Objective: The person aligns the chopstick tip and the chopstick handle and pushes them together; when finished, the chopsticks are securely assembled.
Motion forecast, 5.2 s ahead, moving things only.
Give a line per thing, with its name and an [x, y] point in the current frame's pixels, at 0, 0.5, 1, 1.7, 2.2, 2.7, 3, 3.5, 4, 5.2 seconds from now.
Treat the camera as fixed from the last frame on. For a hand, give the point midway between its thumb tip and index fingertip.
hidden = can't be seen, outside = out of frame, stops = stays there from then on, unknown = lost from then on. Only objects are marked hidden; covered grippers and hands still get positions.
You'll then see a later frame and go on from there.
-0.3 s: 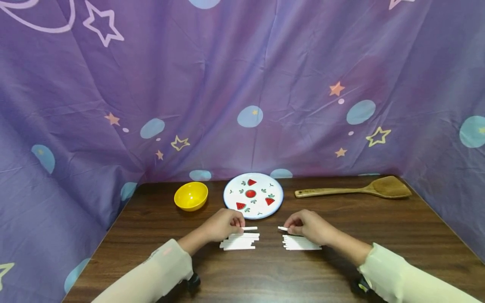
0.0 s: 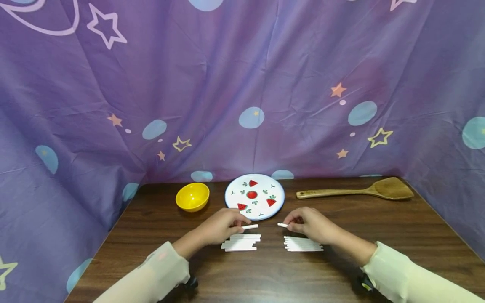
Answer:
white chopstick handle: [245, 227] [247, 223] [247, 219] stops
white chopstick tip: [288, 226] [288, 224] [286, 218] [279, 219] [278, 218] stops
left hand: [254, 225] [256, 223] [260, 220] [265, 219] [266, 219] stops
right hand: [291, 225] [292, 223] [287, 219] [279, 220] [277, 220] [276, 220] [275, 221] stops

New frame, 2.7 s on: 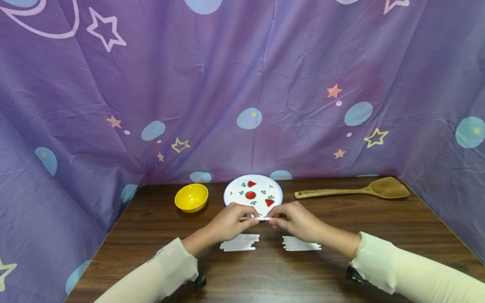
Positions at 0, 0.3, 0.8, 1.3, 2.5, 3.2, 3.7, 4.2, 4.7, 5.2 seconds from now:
white chopstick handle: [249, 218] [249, 219] [249, 218] [248, 217] [248, 219] [246, 222] [249, 241] [250, 252] [235, 257] [209, 264]
white chopstick tip: [276, 218] [275, 219] [274, 217] [274, 217] [273, 219] [273, 216] [267, 211] [255, 222] [239, 223] [213, 228]
left hand: [265, 219] [266, 219] [267, 218] [267, 218] [267, 220] [262, 219] [263, 228] [262, 222] [248, 229] [221, 237]
right hand: [274, 220] [273, 220] [272, 220] [271, 218] [270, 221] [270, 219] [271, 204] [262, 201] [275, 213] [291, 226]

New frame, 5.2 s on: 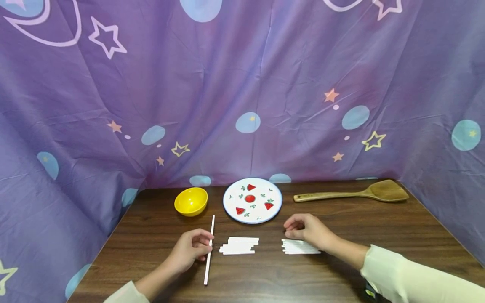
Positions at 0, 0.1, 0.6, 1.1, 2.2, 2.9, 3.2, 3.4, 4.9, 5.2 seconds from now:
white chopstick handle: [208, 268] [204, 268] [188, 269] [175, 272] [175, 274] hidden hidden hidden hidden hidden
white chopstick tip: [212, 231] [207, 233] [192, 235] [187, 240] hidden [184, 238] stops
left hand: [221, 241] [217, 242] [202, 244] [197, 247] [225, 232] [252, 235] [251, 237] [251, 238] [250, 235] [252, 230]
right hand: [290, 229] [292, 231] [291, 234] [292, 236] [292, 240] [292, 240] [292, 241] [293, 241] [292, 236] [291, 232]

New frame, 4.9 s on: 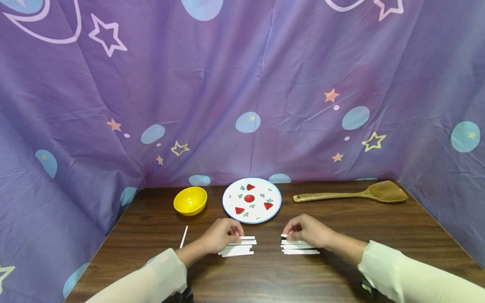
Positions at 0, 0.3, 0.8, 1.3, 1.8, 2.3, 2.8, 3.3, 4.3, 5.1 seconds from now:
white chopstick handle: [242, 237] [243, 233] [244, 227] [250, 229] stops
white chopstick tip: [290, 237] [290, 232] [285, 224] [279, 223] [277, 221] [277, 223] [277, 224] [276, 225] stops
left hand: [249, 235] [252, 230] [257, 226] [262, 226] [266, 223] [266, 222] [266, 224] [267, 224] stops
right hand: [291, 236] [290, 232] [285, 224] [279, 223] [276, 221] [277, 224] [276, 225] [275, 225] [272, 227] [271, 229]

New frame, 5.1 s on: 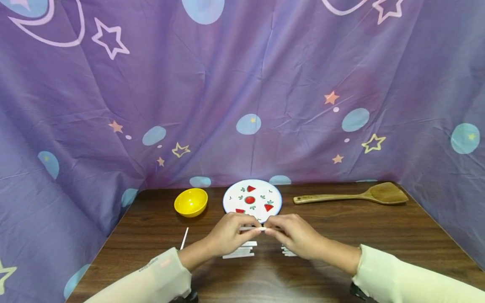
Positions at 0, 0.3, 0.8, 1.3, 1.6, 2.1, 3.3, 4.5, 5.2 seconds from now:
white chopstick handle: [249, 228] [249, 232] [246, 238] [255, 259] [252, 261] [232, 270] [181, 272] [176, 273] [173, 282]
white chopstick tip: [274, 229] [274, 231] [275, 226] [266, 222] [259, 228] [239, 236] [192, 238] [186, 240] [186, 240]
left hand: [268, 229] [267, 231] [263, 233] [270, 234] [268, 236] [246, 244] [203, 250] [201, 247] [238, 239]
right hand: [271, 230] [271, 231] [277, 227] [273, 208] [271, 209] [285, 231] [291, 241] stops

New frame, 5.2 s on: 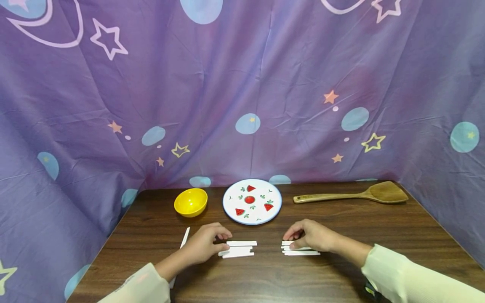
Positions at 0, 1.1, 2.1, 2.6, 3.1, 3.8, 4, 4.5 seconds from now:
white chopstick handle: [242, 242] [244, 242] [244, 237] [245, 229] [245, 230] [250, 232] stops
white chopstick tip: [292, 242] [292, 242] [290, 235] [288, 229] [286, 225] [278, 229] stops
left hand: [238, 239] [250, 240] [252, 234] [254, 228] [257, 228] [266, 231] stops
right hand: [292, 242] [293, 242] [291, 234] [290, 227] [286, 225] [279, 230] [277, 231] [275, 232]

